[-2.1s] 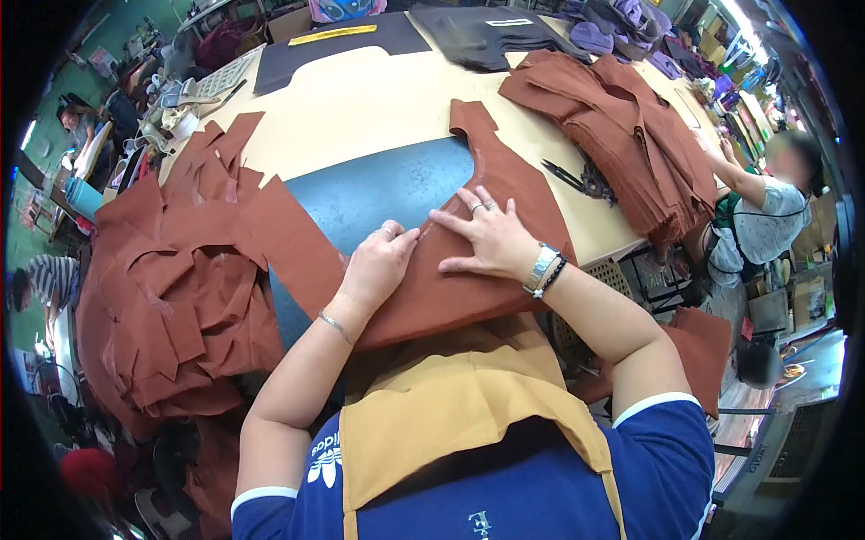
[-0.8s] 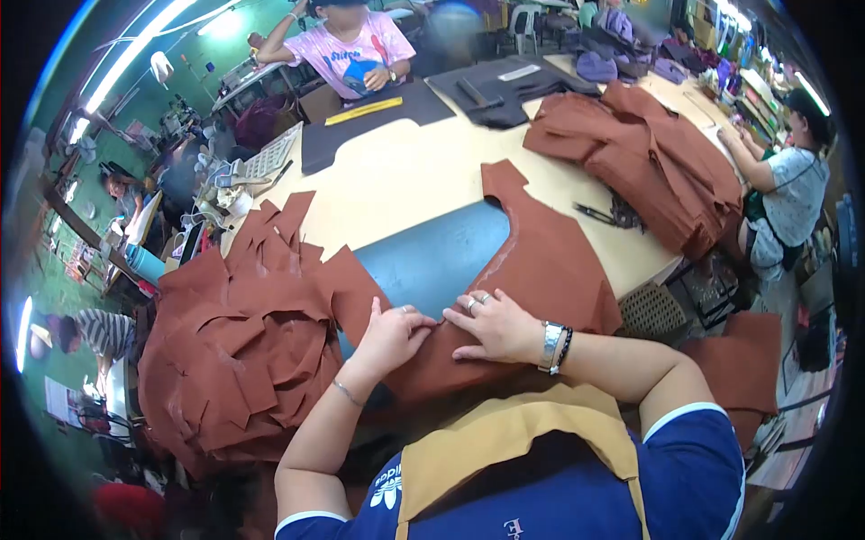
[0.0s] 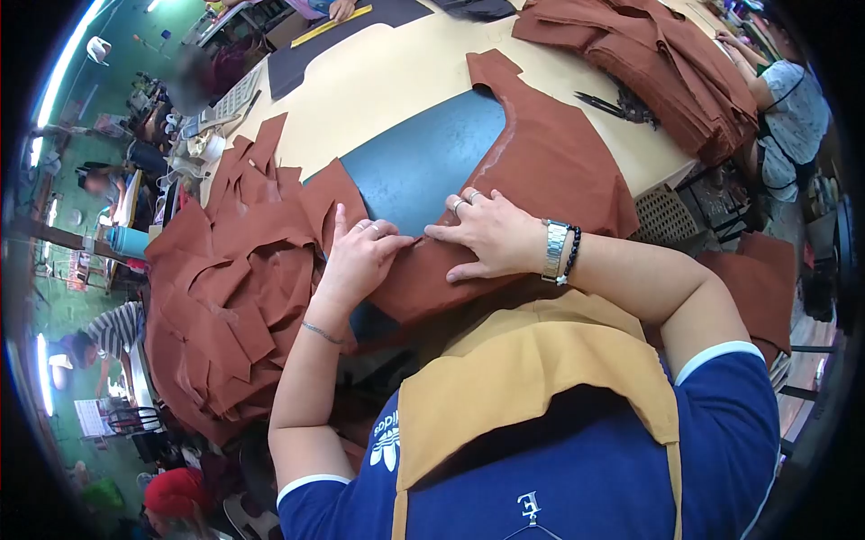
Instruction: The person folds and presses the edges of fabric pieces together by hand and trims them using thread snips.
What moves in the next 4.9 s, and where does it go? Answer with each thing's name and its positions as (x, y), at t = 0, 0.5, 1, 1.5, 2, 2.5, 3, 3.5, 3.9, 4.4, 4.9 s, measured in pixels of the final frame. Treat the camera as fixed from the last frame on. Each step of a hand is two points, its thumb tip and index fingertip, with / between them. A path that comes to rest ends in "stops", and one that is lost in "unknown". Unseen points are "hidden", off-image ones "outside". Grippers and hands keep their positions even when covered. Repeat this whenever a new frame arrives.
rust-brown fabric piece: (487, 243) (483, 243) (495, 217) (505, 220) (241, 449) hidden hidden hidden hidden hidden hidden
rust-brown fabric piece: hidden hidden hidden hidden hidden hidden hidden hidden (203, 281) (370, 174) (421, 142)
left hand: (396, 246)/(404, 242) (386, 242)/(393, 237) (381, 245)/(389, 240) (415, 283)/(409, 271) (224, 452)/(225, 440) unknown
right hand: (455, 276)/(435, 228) (453, 286)/(424, 231) (441, 291)/(422, 227) (443, 230)/(444, 177) (476, 192)/(472, 159) (476, 195)/(474, 164) (475, 195)/(474, 163) (475, 195)/(473, 164) (475, 197)/(473, 164) (474, 184)/(466, 144) (604, 116)/(604, 102)

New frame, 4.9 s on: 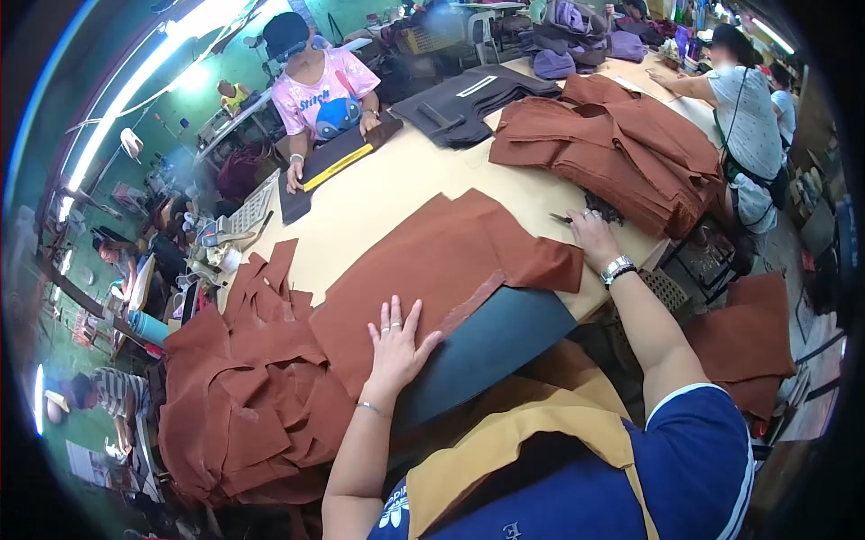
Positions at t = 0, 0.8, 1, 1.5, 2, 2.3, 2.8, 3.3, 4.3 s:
rust-brown fabric piece: (412, 277) (433, 271) (432, 274) (441, 255) (444, 242) (436, 238) (427, 238) (426, 242) (434, 244)
black thread snips: (568, 220) (551, 244) (544, 244) (559, 201) (454, 273) (466, 246) (457, 230) (454, 251) hidden
left hand: (437, 336)/(415, 303) (354, 340)/(348, 338) (337, 340)/(333, 331) (363, 336)/(369, 327) (403, 326)/(413, 321) (399, 305)/(400, 308) (416, 322)/(420, 314) (411, 320)/(425, 312) (397, 304)/(399, 292)
right hand: (571, 226)/(571, 212) (535, 257)/(545, 241) (539, 258)/(551, 250) (548, 206)/(554, 213) (471, 275)/(459, 269) (478, 252)/(472, 245) (445, 213)/(424, 190) (458, 256)/(453, 243) (515, 243)/(507, 247)

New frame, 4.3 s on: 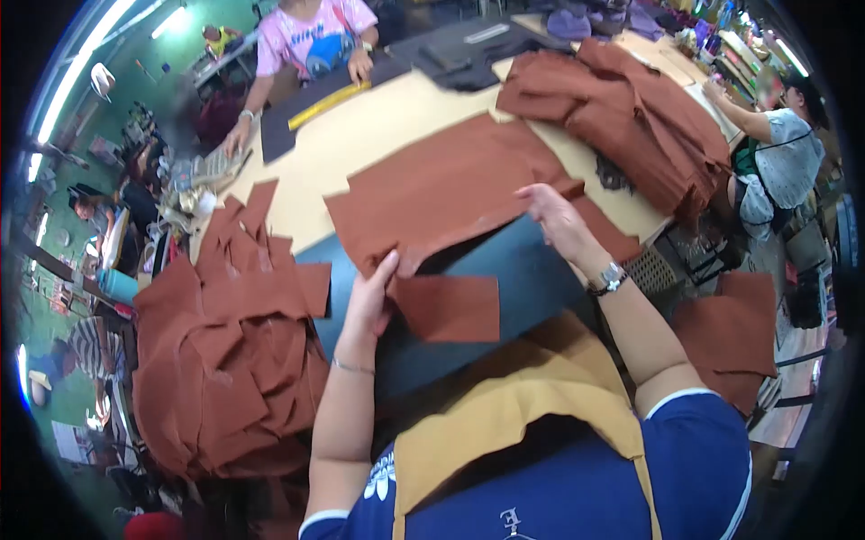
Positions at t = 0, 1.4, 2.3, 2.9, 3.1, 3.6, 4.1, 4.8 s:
rust-brown fabric piece: (439, 189) (438, 195) (447, 243) (402, 258) (394, 241) stops
black thread snips: hidden (446, 270) hidden hidden (510, 224) (547, 210) (503, 251) (498, 246)
left hand: (393, 254)/(392, 241) (400, 258)/(391, 243) (400, 359)/(385, 331) (414, 281)/(412, 261) (461, 267)/(455, 253) (443, 260)/(438, 258) stops
right hand: (532, 196)/(519, 200) (439, 252)/(430, 276) (465, 350)/(472, 359) (397, 200)/(395, 202) (495, 190)/(484, 210) (530, 218)/(543, 207) (498, 233)/(485, 252) (492, 228)/(481, 245)

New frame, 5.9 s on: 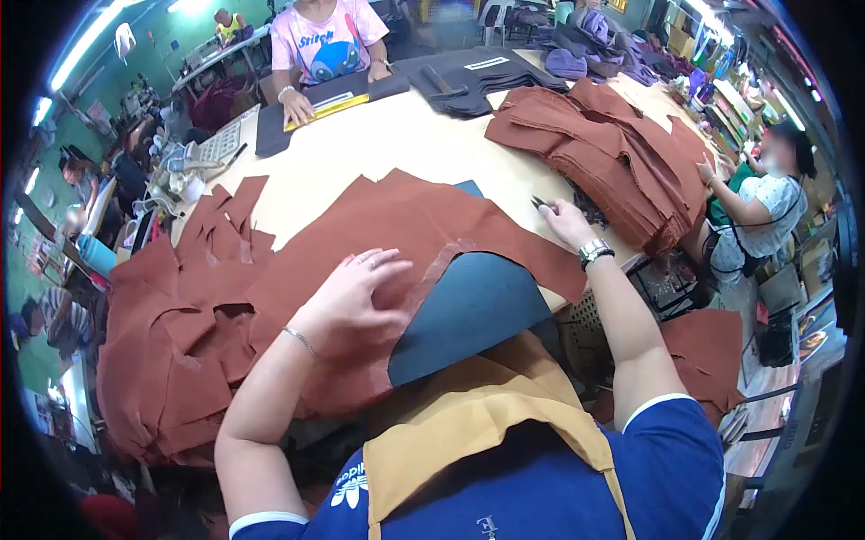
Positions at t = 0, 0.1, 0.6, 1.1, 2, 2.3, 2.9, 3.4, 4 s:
rust-brown fabric piece: (372, 250) (368, 243) (366, 270) (395, 322) (412, 316) (411, 319) (406, 322) (396, 322) (402, 316)
left hand: (404, 321)/(406, 264) (390, 336)/(397, 276) (381, 283)/(354, 232) (457, 292)/(445, 260) (426, 267)/(436, 262) (421, 269)/(437, 266) (400, 259)/(411, 259) (396, 253)/(403, 251) (376, 270)/(366, 254)
right hand: (541, 205)/(552, 198) (533, 201)/(544, 186) (496, 263)/(493, 244) (528, 206)/(512, 194) (482, 260)/(473, 258) (480, 268)/(469, 262) (469, 278)/(456, 266) (459, 271)/(430, 256) (488, 295)/(490, 280)

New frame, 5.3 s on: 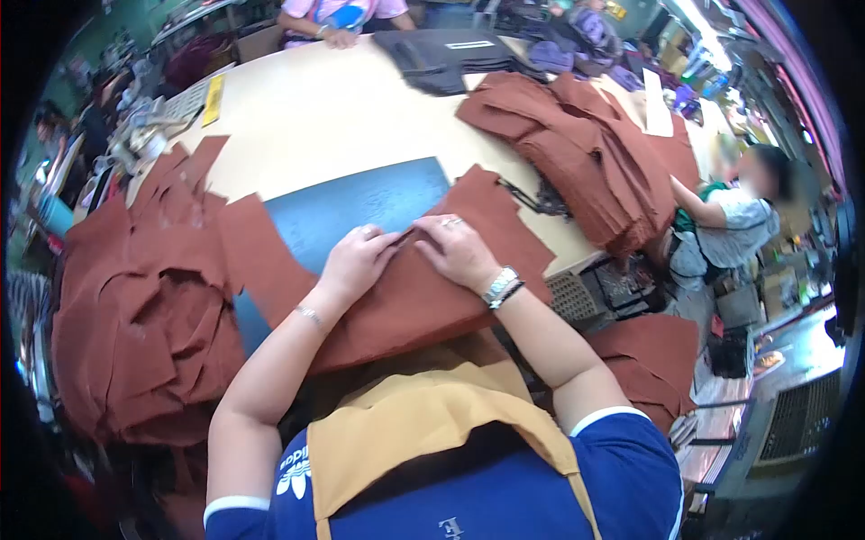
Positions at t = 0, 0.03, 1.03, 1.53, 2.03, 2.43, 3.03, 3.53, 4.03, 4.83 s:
rust-brown fabric piece: (412, 297) (414, 296) (420, 298) (412, 304) (384, 311) (380, 313) (386, 313) (383, 316) stops
left hand: (391, 249)/(394, 236) (390, 249)/(394, 237) (352, 279)/(358, 271) (346, 285)/(351, 279) (331, 287)/(332, 282) (323, 293)/(322, 287) (327, 257)/(320, 256) (362, 272)/(356, 267) (349, 282)/(350, 271) (321, 294)/(327, 287)
right hand: (422, 243)/(420, 223) (423, 244)/(420, 225) (395, 275)/(389, 244) (395, 278)/(375, 253) (383, 289)/(364, 267) (377, 288)/(359, 270) (376, 305)/(367, 284) (375, 291)/(369, 268) (377, 290)/(370, 260) (373, 295)/(352, 277)

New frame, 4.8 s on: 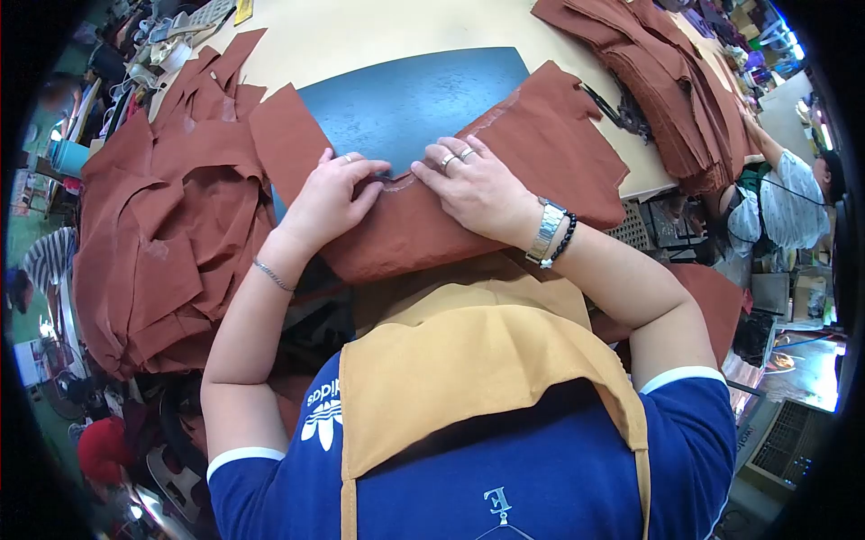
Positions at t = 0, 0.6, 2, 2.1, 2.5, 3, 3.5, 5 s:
rust-brown fabric piece: (446, 216) (436, 220) (455, 205) (405, 220) (166, 419) (211, 472) (225, 450) hidden
left hand: (378, 184)/(385, 176) (350, 193)/(366, 184) (361, 243)/(350, 238) (301, 228)/(303, 221) (132, 525)/(123, 510) (167, 410)/(165, 409) (136, 356)/(138, 343) (226, 145)/(212, 129)
right hand: (441, 187)/(417, 165) (428, 193)/(399, 174) (426, 208)/(425, 154) (426, 190)/(417, 137) (472, 143)/(466, 115) (471, 147)/(468, 125) (471, 148)/(468, 126) (510, 119)/(505, 93)

